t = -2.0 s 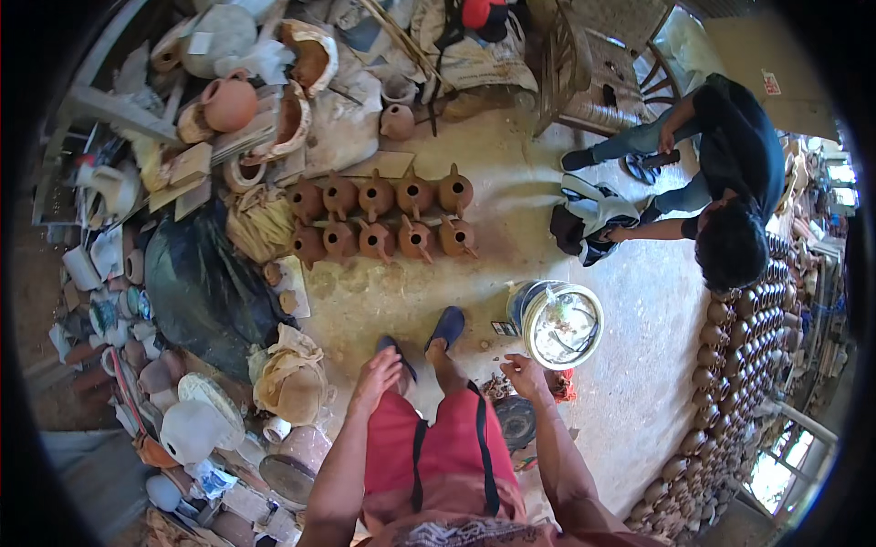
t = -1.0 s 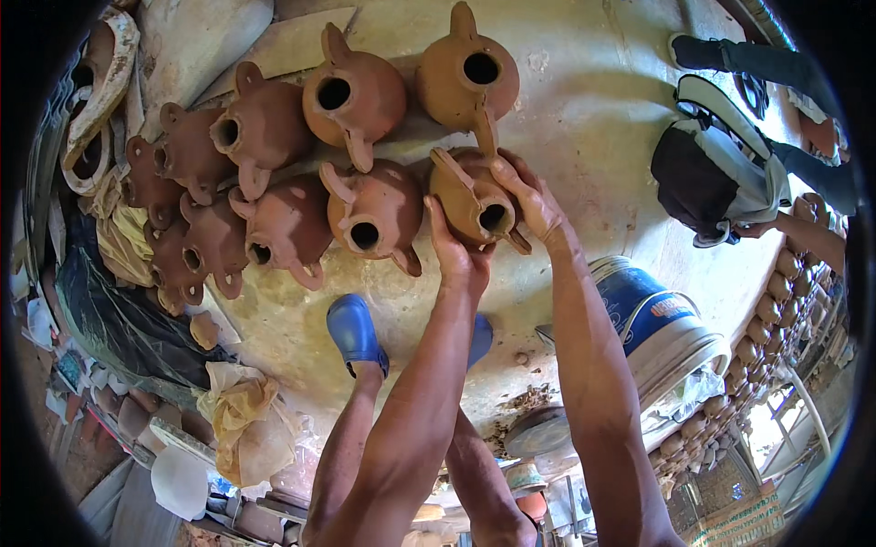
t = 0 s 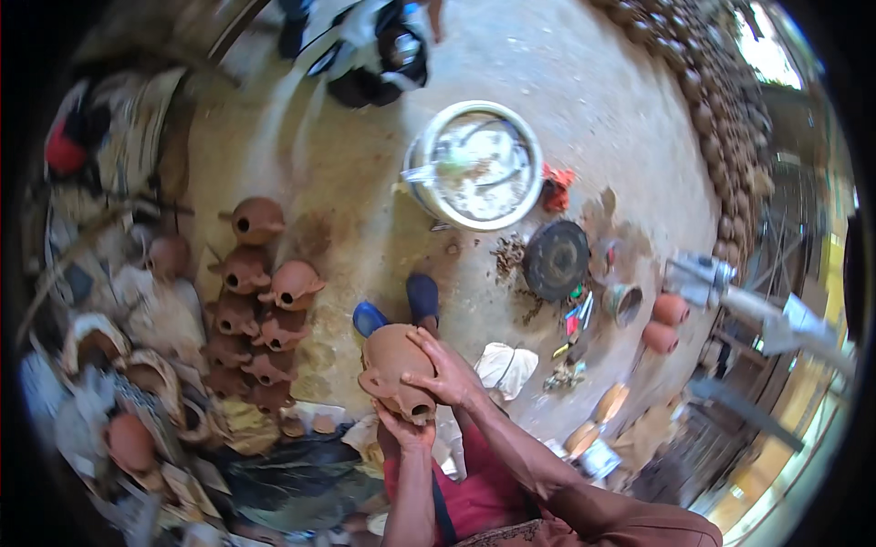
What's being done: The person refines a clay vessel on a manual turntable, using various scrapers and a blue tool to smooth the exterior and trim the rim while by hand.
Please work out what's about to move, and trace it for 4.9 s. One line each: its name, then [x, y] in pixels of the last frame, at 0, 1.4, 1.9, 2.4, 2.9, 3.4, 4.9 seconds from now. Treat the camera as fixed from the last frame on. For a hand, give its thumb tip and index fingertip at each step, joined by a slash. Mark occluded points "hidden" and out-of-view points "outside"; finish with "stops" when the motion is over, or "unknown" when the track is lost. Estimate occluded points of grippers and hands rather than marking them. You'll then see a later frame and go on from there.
two-handled clay jug: [401, 369] [585, 318] [557, 270] [553, 267] [555, 260] [552, 269] [560, 259]
small red and white packet: hidden [514, 200] [514, 200] [514, 200] [514, 200] [514, 200] [492, 180]
left hand: [370, 403]/[386, 379] [593, 316]/[583, 311] [567, 263]/[559, 266] [561, 261]/[548, 264] [567, 276]/[553, 245] [564, 291]/[551, 252] [469, 189]/[473, 164]
right hand: [404, 381]/[413, 332] [620, 321]/[610, 306] [590, 268]/[581, 260] [595, 266]/[575, 256] [595, 265]/[577, 246] [591, 275]/[567, 250] [606, 263]/[590, 246]

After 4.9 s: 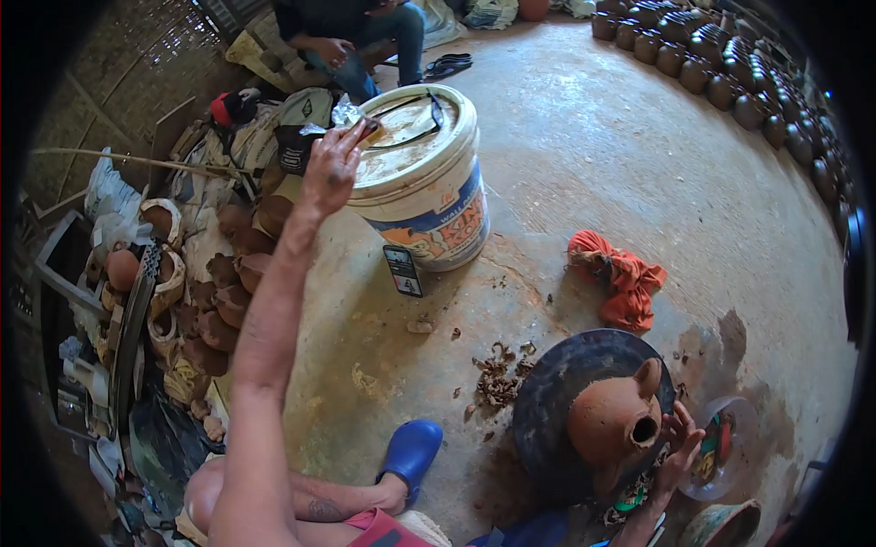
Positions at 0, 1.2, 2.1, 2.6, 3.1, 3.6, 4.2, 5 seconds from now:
two-handled clay jug: [615, 420] [603, 403] [585, 366] [600, 386] [595, 398] [618, 412] [633, 384] [625, 381]
large pinkish-red scraper card: outside outside outside outside outside outside [656, 479] [710, 463]
small red and white packet: [367, 127] [362, 161] stops
left hand: [352, 147]/[357, 118] [591, 449]/[603, 355] [609, 352]/[652, 352] [620, 356]/[665, 361] [612, 358]/[662, 366] [605, 380]/[659, 382] [583, 370]/[635, 354] [598, 364]/[656, 353]
right hand: [707, 432]/[686, 403] [669, 434]/[655, 388] outside outside outside outside [640, 490]/[662, 465] [677, 477]/[697, 457]

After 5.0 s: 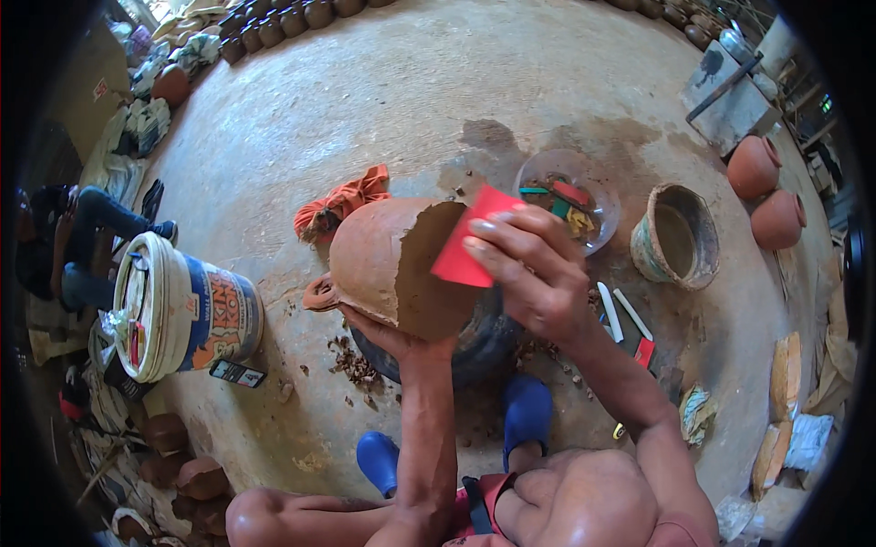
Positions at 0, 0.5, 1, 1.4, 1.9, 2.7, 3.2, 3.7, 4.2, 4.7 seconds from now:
two-handled clay jug: [407, 265] hidden hidden hidden hidden hidden hidden [389, 286] stops
large pinkish-red scraper card: [476, 238] [494, 240] [484, 271] [440, 351] [474, 334] [564, 374] [575, 391] stops
thick white bevelled pipe tool: [609, 312] [609, 312] [609, 312] [609, 312] [609, 312] [609, 312] [609, 302] [533, 302] [467, 307] [465, 304]
right hand: [499, 273]/[479, 245] [513, 272]/[497, 242] [493, 311]/[485, 289] [472, 359]/[449, 341] [490, 355]/[477, 341] [574, 378]/[573, 366] [610, 320]/[614, 310] [555, 319]/[555, 284] [496, 329]/[486, 290] [501, 323]/[487, 292]

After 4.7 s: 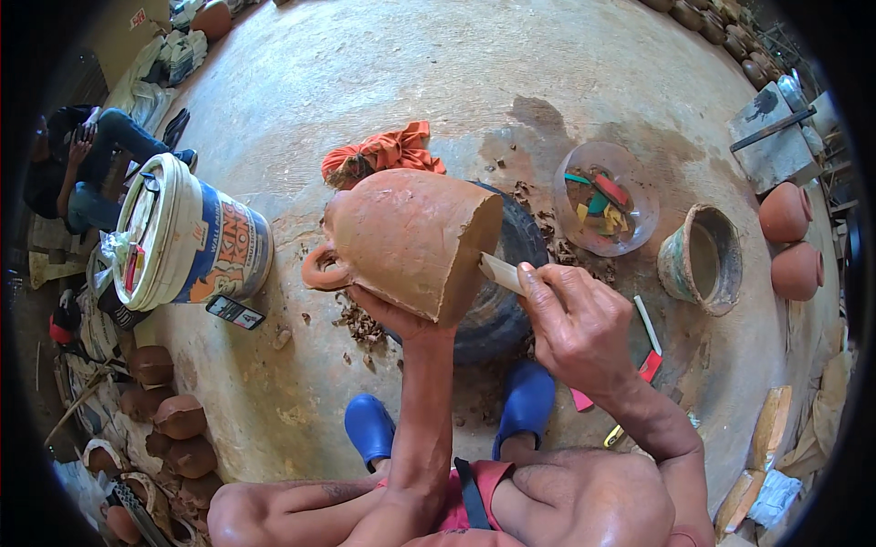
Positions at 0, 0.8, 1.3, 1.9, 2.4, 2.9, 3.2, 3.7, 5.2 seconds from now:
two-handled clay jug: [413, 242] [389, 255] [379, 247] [458, 248] [456, 252] stops
black round turntable: [461, 273] [461, 273] [461, 273] [461, 273] [461, 273] [461, 273] [461, 273] [456, 272] [440, 268]
thick white bevelled pipe tool: [506, 275] [555, 311] [590, 334] [614, 349] stops
left hand: [338, 276]/[373, 210] [333, 255]/[360, 202] [324, 289]/[328, 236] [425, 265]/[420, 204] [434, 266]/[422, 213] [427, 274]/[407, 219] [354, 228]/[345, 202] [366, 269]/[356, 252] [339, 263]/[341, 261]
right hand: [535, 303]/[529, 266] [581, 321]/[571, 317] [586, 271]/[596, 241] [523, 222]/[492, 199] [509, 231]/[487, 203] [511, 231]/[497, 203] [626, 262]/[621, 254] [661, 371]/[664, 363] [621, 351]/[622, 332]

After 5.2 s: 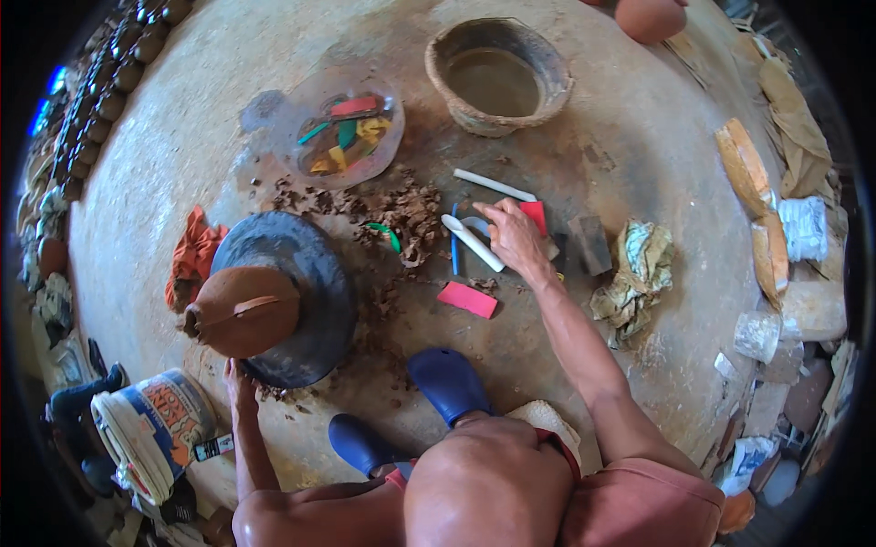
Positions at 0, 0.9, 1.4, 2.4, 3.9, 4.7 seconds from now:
thin grey-blue scraper: [478, 226] [316, 285] [481, 229] [494, 209] stops
yellow utility knife: [554, 294] [554, 294] [554, 294] [550, 260] [297, 344] [300, 342]
left hand: [233, 354]/[237, 348] [225, 335]/[149, 312] [292, 368]/[238, 362] [270, 340]/[242, 339] [290, 349]/[260, 353] [294, 353]/[265, 357]
right hand: [494, 230]/[481, 211] [322, 274]/[323, 272] [498, 240]/[494, 231] [525, 284]/[526, 262] [323, 325]/[304, 314] [325, 323]/[307, 310]

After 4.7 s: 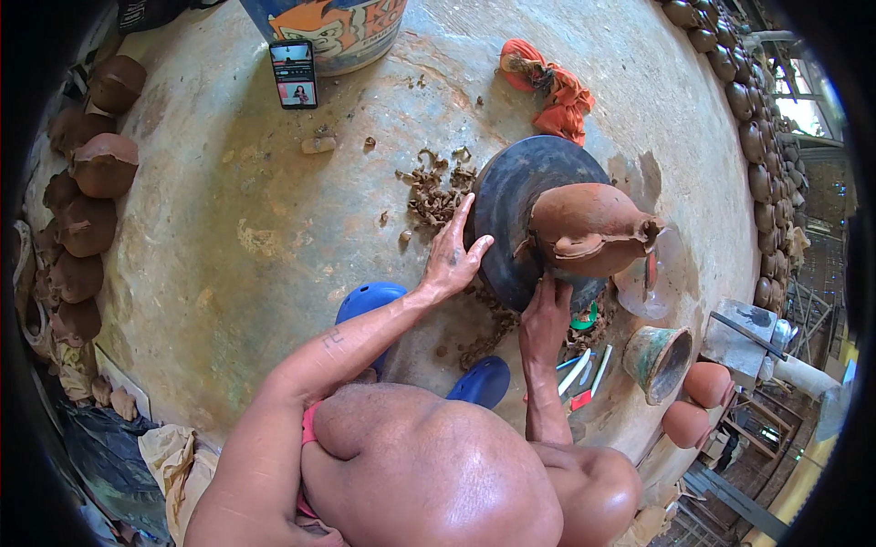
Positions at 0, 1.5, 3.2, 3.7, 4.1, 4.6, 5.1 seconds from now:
yellow utility knife: [545, 278] [583, 301] [570, 293] [549, 287] [544, 270] [575, 288] [564, 286]
left hand: [490, 239]/[469, 191] [490, 233]/[481, 182] [510, 161]/[526, 129] [496, 263]/[489, 252] [496, 270]/[457, 210] [488, 191]/[488, 147] [496, 284]/[507, 266]
right hand: [543, 288]/[551, 267] [572, 308]/[571, 291] [564, 299]/[565, 284] [543, 292]/[552, 281] [536, 273]/[541, 266] [567, 299]/[568, 290] [553, 294]/[557, 283]

